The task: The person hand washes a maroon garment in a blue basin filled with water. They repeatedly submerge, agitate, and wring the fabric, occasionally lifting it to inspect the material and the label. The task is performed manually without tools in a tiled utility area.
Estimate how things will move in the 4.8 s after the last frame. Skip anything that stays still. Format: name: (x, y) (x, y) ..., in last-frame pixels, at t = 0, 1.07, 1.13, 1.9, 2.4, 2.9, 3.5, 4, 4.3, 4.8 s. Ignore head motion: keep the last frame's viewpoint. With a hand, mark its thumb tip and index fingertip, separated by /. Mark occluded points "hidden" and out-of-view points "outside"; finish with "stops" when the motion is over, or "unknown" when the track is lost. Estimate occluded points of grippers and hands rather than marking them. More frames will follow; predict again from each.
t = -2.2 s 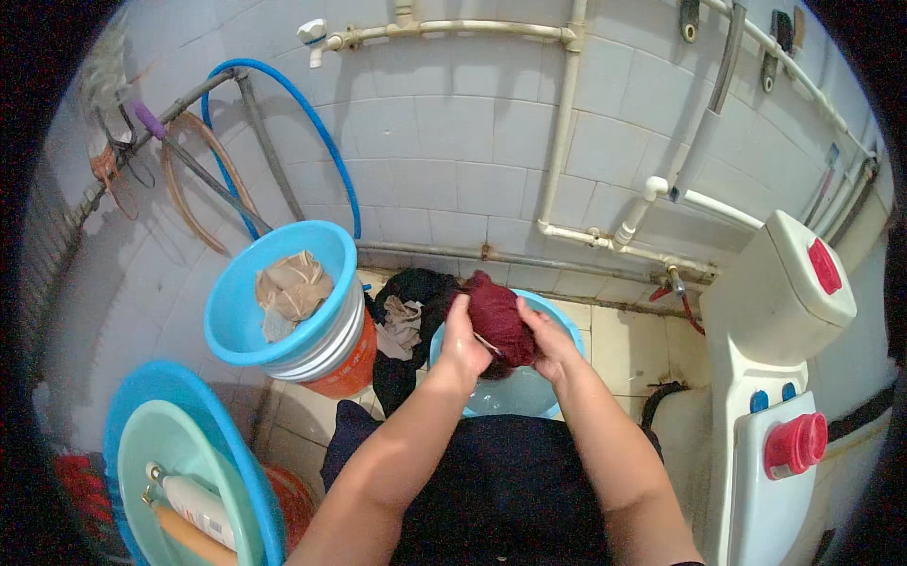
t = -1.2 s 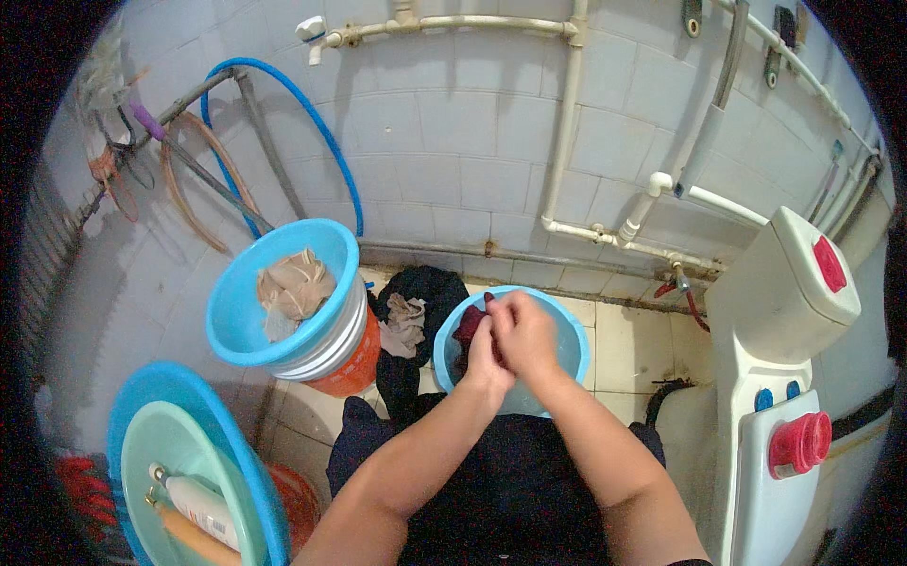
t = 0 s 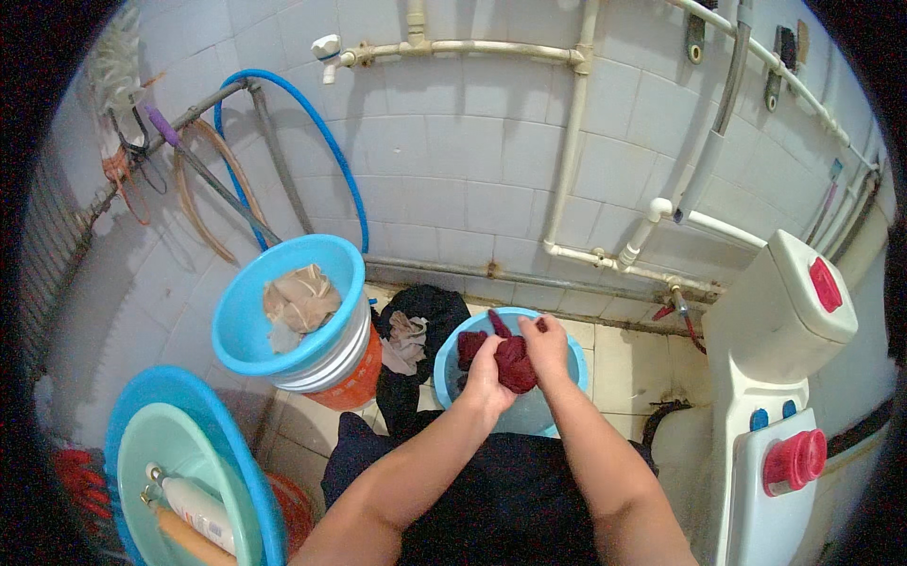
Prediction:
maroon garment: (507, 361) (481, 345) (501, 361) (519, 336) (516, 346) (533, 359) (496, 327) (525, 325) (499, 333) (485, 314)
left hand: (492, 334)/(510, 334) (486, 334)/(495, 341) (494, 326)/(505, 333) (488, 348)/(480, 329) (459, 296)/(499, 313) (500, 317)/(521, 313) (424, 288)/(445, 279) (480, 336)/(513, 355) (475, 307)/(513, 306) (450, 293)/(471, 283)
right hand: (516, 322)/(521, 331) (485, 353)/(490, 357) (516, 346)/(529, 334) (561, 300)/(556, 290) (476, 379)/(459, 366) (544, 323)/(542, 312) (539, 353)/(539, 340) (542, 306)/(551, 298) (499, 361)/(508, 340) (552, 331)/(537, 309)

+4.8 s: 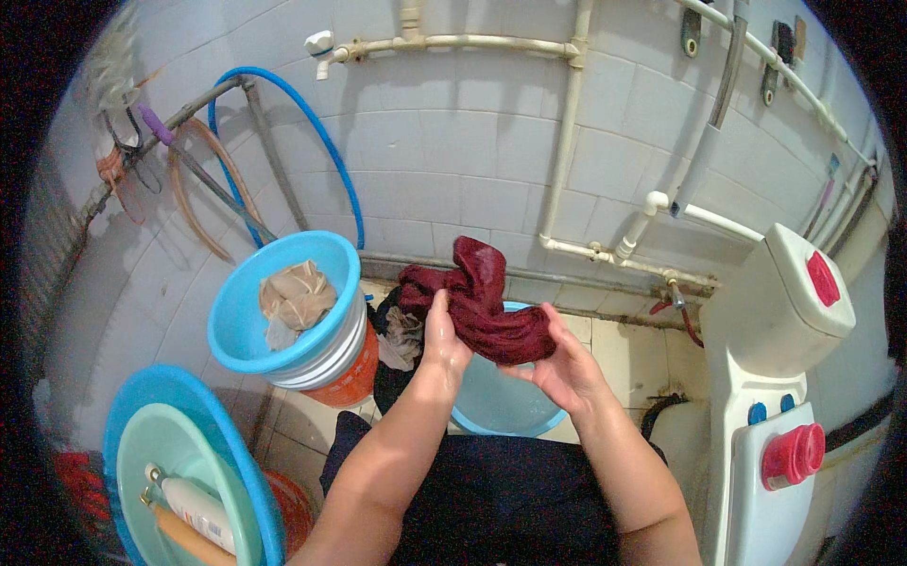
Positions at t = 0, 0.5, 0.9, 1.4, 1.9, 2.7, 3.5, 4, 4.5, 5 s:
maroon garment: (482, 308) (487, 315) (510, 323) (505, 334) (481, 314) (475, 296) (492, 326) (482, 314) (488, 324) (516, 338)
left hand: (446, 287)/(467, 278) (475, 286)/(500, 297) (510, 315)/(520, 314) (486, 303)/(505, 304) (476, 281)/(491, 286) (493, 294)/(494, 302) (461, 285)/(493, 284) (480, 299)/(490, 304) (462, 299)/(470, 294) (506, 358)/(515, 333)
right hand: (549, 325)/(534, 304) (489, 360)/(484, 333) (523, 306)/(528, 314) (531, 304)/(525, 301) (477, 359)/(498, 311) (518, 301)/(507, 300) (525, 313)/(514, 294) (481, 335)/(502, 318) (551, 308)/(540, 312) (569, 289)/(529, 300)

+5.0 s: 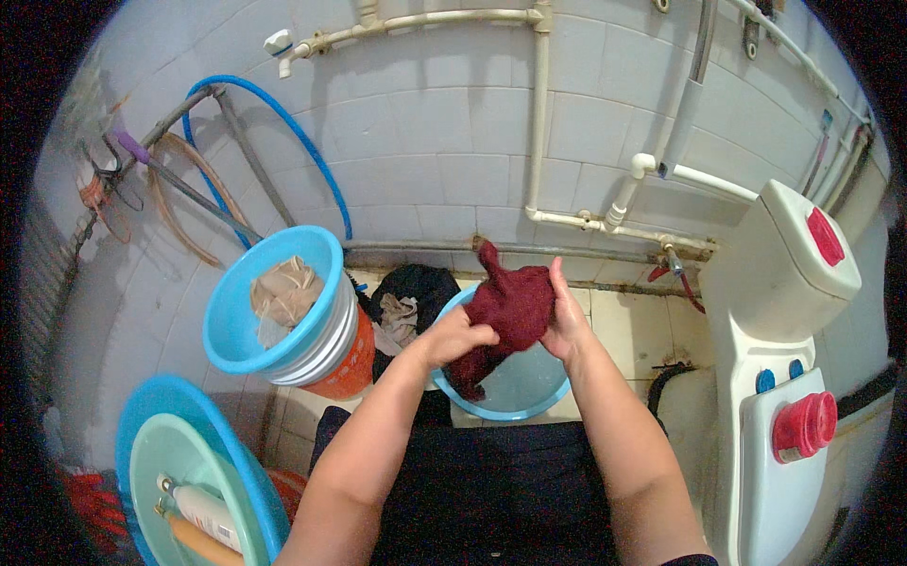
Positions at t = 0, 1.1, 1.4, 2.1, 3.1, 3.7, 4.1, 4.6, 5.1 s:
maroon garment: (505, 314) (478, 302) (488, 312) (521, 337) (494, 321) (498, 321) (492, 322) (498, 317) (495, 324)
left hand: (494, 336)/(504, 310) (409, 257)/(431, 242) (422, 258)/(450, 255) (500, 325)/(482, 291) (424, 254)/(438, 250) (431, 267)/(439, 261) (421, 266)/(427, 267) (423, 262)/(429, 266) (422, 265)/(437, 262)
right hand: (555, 260)/(516, 274) (528, 278)/(521, 269) (560, 255)/(543, 257) (579, 252)/(559, 260) (569, 266)/(563, 261) (575, 273)/(573, 268) (564, 285)/(561, 269) (580, 259)/(572, 269) (580, 254)/(565, 260)

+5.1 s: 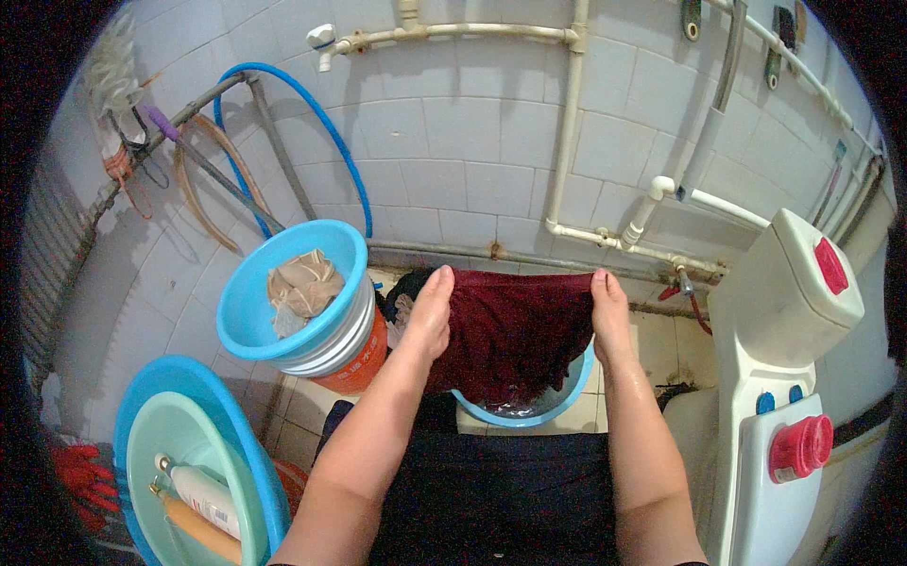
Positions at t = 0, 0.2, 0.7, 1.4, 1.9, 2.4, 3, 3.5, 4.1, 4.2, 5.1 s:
maroon garment: (512, 331) (515, 341) (539, 366) (509, 344) (519, 407) (511, 354) (522, 348) (505, 383) (526, 359) (515, 349) (520, 335)
left hand: (446, 268)/(459, 267) (461, 280)/(480, 279) (501, 303)/(516, 315) (458, 287)/(474, 294) (511, 316)/(532, 320) (468, 277)/(474, 289) (495, 311)/(494, 308) (488, 280)/(504, 307) (506, 292)/(529, 306) (487, 279)/(503, 284) (477, 290)/(480, 293)
right hand: (598, 270)/(582, 274) (565, 278)/(551, 284) (481, 323)/(493, 325) (555, 289)/(558, 295) (495, 310)/(512, 323) (545, 321)/(548, 314) (577, 294)/(582, 284) (487, 344)/(502, 352) (546, 285)/(557, 296) (553, 296)/(559, 291) (609, 288)/(618, 289)

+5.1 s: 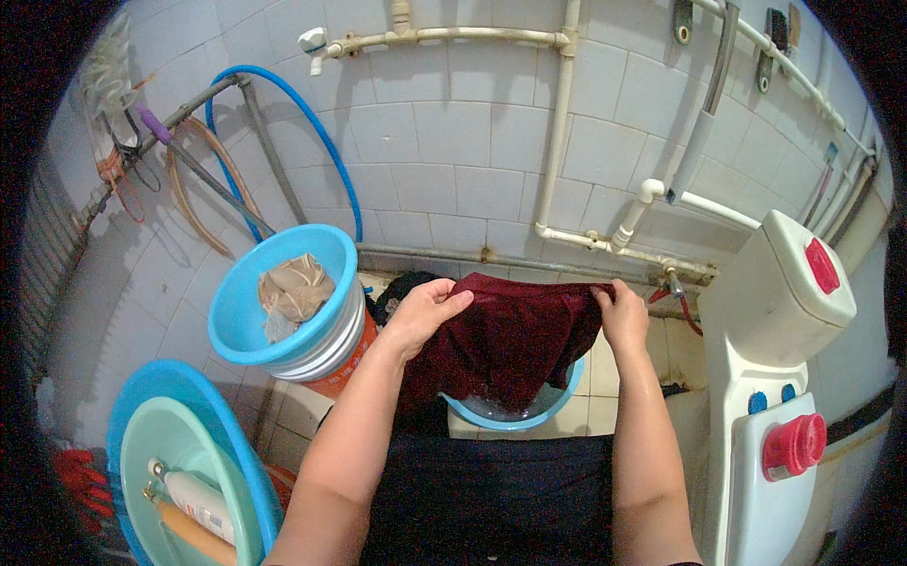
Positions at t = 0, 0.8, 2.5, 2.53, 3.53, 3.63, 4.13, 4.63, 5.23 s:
maroon garment: (510, 338) (507, 332) (519, 351) (518, 351) (520, 336) (520, 326) (510, 351) (501, 389) (521, 357)
left hand: (467, 294)/(470, 297) (426, 273)/(427, 268) (462, 324)/(462, 317) (458, 319)/(456, 314) (511, 321)/(511, 300) (522, 338)/(527, 310) (489, 295)/(500, 283) (480, 289)/(496, 314) (485, 291)/(519, 300)
right hand: (599, 291)/(607, 292) (590, 278)/(580, 284) (587, 292)/(581, 294) (585, 292)/(578, 294) (538, 307)/(526, 301) (534, 309)/(522, 302) (547, 311)/(537, 297) (472, 343)/(489, 345) (539, 289)/(538, 304)

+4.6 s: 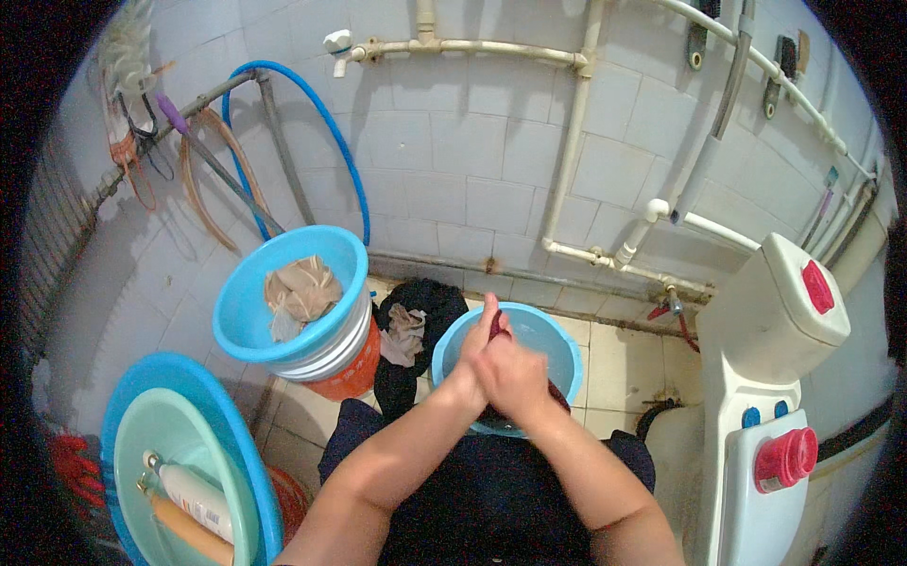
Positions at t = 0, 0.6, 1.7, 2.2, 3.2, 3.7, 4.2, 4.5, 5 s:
maroon garment: (507, 396) (527, 367) (513, 371) (512, 345) (558, 363) (549, 367) (528, 356) (533, 368) (534, 376)
left hand: (492, 298)/(506, 324) (496, 301)/(528, 311) (521, 343)/(522, 324) (442, 293)/(452, 281) (505, 393)/(531, 383) (505, 389)/(499, 378) (468, 317)/(466, 311) (481, 349)/(483, 325) (485, 381)/(488, 373)
right hand: (483, 350)/(498, 354) (549, 301)/(546, 316) (532, 326)/(526, 326) (591, 305)/(592, 299) (615, 313)/(619, 295) (616, 313)/(620, 293) (608, 320)/(602, 308) (598, 316)/(603, 308) (594, 323)/(597, 304)

